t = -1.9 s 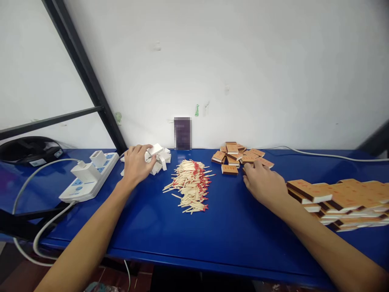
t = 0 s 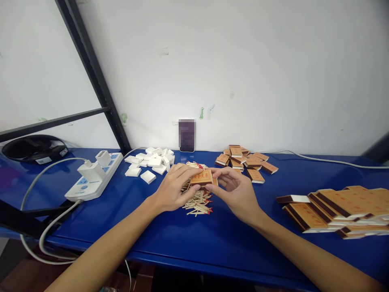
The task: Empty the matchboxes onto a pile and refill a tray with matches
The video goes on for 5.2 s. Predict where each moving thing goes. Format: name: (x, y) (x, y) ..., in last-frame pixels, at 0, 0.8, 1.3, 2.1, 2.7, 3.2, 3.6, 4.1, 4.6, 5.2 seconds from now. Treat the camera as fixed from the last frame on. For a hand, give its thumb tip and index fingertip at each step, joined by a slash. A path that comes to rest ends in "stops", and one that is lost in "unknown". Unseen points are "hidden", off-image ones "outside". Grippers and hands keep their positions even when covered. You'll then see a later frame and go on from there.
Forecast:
orange matchbox: (201, 177) (204, 176) (201, 174) (199, 158) (197, 151) (198, 156) (203, 156) (245, 149) hidden hidden
orange matchbox: (210, 182) (212, 187) (223, 201) (216, 228) (216, 228) (216, 228) (216, 228) (216, 228) (219, 232) (197, 166)
white matchbox tray: hidden hidden hidden hidden hidden (191, 158) (190, 158) (166, 145) hidden hidden
left hand: (198, 186)/(205, 171) (193, 184)/(208, 173) (195, 183)/(202, 168) (198, 166)/(200, 154) (193, 151)/(195, 149) (191, 156)/(195, 154) (185, 157)/(189, 155) (166, 149)/(165, 144) (218, 248)/(231, 225) (204, 173)/(206, 157)
right hand: (207, 186)/(214, 179) (213, 175)/(215, 178) (211, 182)/(206, 171) (202, 159)/(204, 159) (199, 148)/(199, 154) (201, 152)/(201, 158) (207, 149)/(206, 154) (241, 145)/(242, 144) (240, 148)/(242, 145) (208, 159)/(203, 158)

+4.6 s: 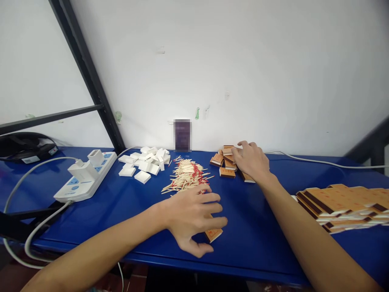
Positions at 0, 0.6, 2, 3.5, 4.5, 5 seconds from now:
orange matchbox: (213, 232) (192, 167) (202, 151) hidden hidden hidden
orange matchbox: hidden hidden hidden hidden (216, 163) (194, 151)
white matchbox tray: hidden (199, 165) (186, 158) hidden hidden hidden
left hand: (212, 247)/(224, 225) (199, 174)/(200, 158) (181, 161)/(183, 157) (163, 163)/(165, 160) (171, 164)/(177, 161) (178, 158)/(182, 150)
right hand: (234, 149)/(236, 146) (203, 160)/(198, 158) (205, 153)/(201, 149) unknown

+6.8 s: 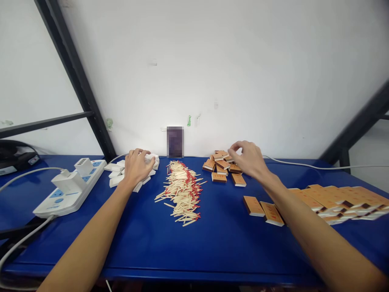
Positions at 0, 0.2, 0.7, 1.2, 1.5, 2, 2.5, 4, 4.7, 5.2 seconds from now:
orange matchbox: (253, 206) (243, 199) (214, 179) (187, 154) (183, 157) (179, 154) (185, 156) (229, 146) hidden hidden
orange matchbox: (272, 213) (272, 213) (272, 213) (272, 213) (272, 213) (272, 213) (272, 213) (272, 213) (238, 199) (212, 188)
white matchbox tray: hidden hidden hidden hidden hidden hidden (179, 159) (148, 152) hidden hidden
left hand: (154, 158)/(151, 154) (161, 158)/(161, 157) (171, 163)/(174, 165) (177, 167)/(179, 154) (176, 166)/(177, 153) (177, 157)/(179, 156) (177, 159)/(178, 159) (147, 157)/(145, 152) (160, 170)/(160, 171) (166, 168)/(168, 169)
right hand: (231, 153)/(231, 154) (229, 191)/(230, 185) (211, 171)/(212, 172) (189, 148)/(192, 153) (187, 149)/(191, 154) (181, 149)/(186, 151) (187, 154)/(187, 156) (223, 145)/(225, 142) (265, 214)/(242, 203) (214, 194)/(205, 181)

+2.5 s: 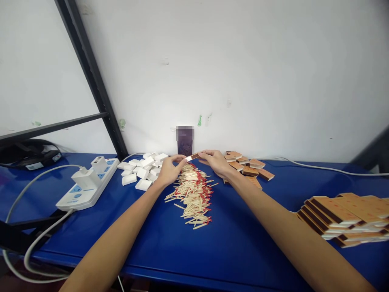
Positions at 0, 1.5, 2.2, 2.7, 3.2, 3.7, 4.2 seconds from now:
orange matchbox: (196, 156) (243, 146) hidden hidden hidden hidden hidden
orange matchbox: (290, 223) (290, 223) (253, 204) (226, 191) (219, 175) (223, 174) (219, 177)
white matchbox tray: (189, 158) (158, 151) hidden hidden hidden hidden hidden
left hand: (187, 159)/(188, 159) (157, 156)/(155, 151) (169, 169)/(169, 171) (176, 167)/(177, 169) (172, 168)/(174, 164) (169, 168)/(173, 161) (162, 166)/(165, 159)
right hand: (197, 154)/(198, 155) (236, 144)/(239, 141) (284, 221)/(257, 207) (227, 196)/(217, 183) (218, 171)/(219, 163) (221, 171)/(221, 165) (217, 174)/(217, 168)

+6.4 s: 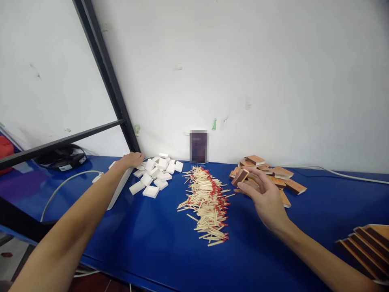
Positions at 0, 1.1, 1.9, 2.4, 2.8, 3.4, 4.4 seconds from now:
orange matchbox: (240, 178) (234, 185) (233, 191) (236, 192) (272, 171) hidden hidden
white matchbox tray: hidden (227, 188) (220, 194) (224, 196) (215, 188) (173, 163) hidden
left hand: (147, 154)/(143, 153) (202, 170)/(204, 173) (211, 197)/(217, 188) (221, 199)/(228, 190) (213, 192)/(218, 181) (174, 167)/(173, 159) (180, 178)/(185, 172)
right hand: (238, 181)/(242, 169) (236, 185)/(245, 185) (236, 191)/(232, 190) (240, 192)/(235, 193) (265, 174)/(281, 164) (233, 174)/(230, 170) (305, 236)/(277, 212)

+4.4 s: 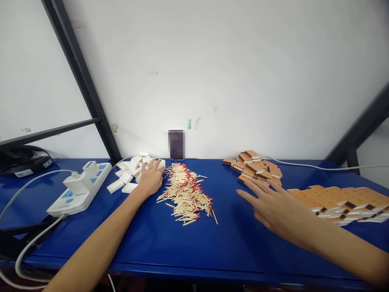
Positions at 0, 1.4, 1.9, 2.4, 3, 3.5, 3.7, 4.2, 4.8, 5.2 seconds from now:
orange matchbox: hidden hidden hidden hidden (218, 174) (221, 172) (211, 172) (204, 174) (200, 174) (199, 175)
left hand: (160, 175)/(166, 169) (172, 169)/(175, 169) (175, 170)/(179, 169) (163, 171)/(169, 169) (166, 173)/(168, 171) (169, 170)/(173, 170) (174, 169)/(179, 170) (190, 176)/(195, 172) (197, 183)/(195, 169) (196, 183)/(194, 172)

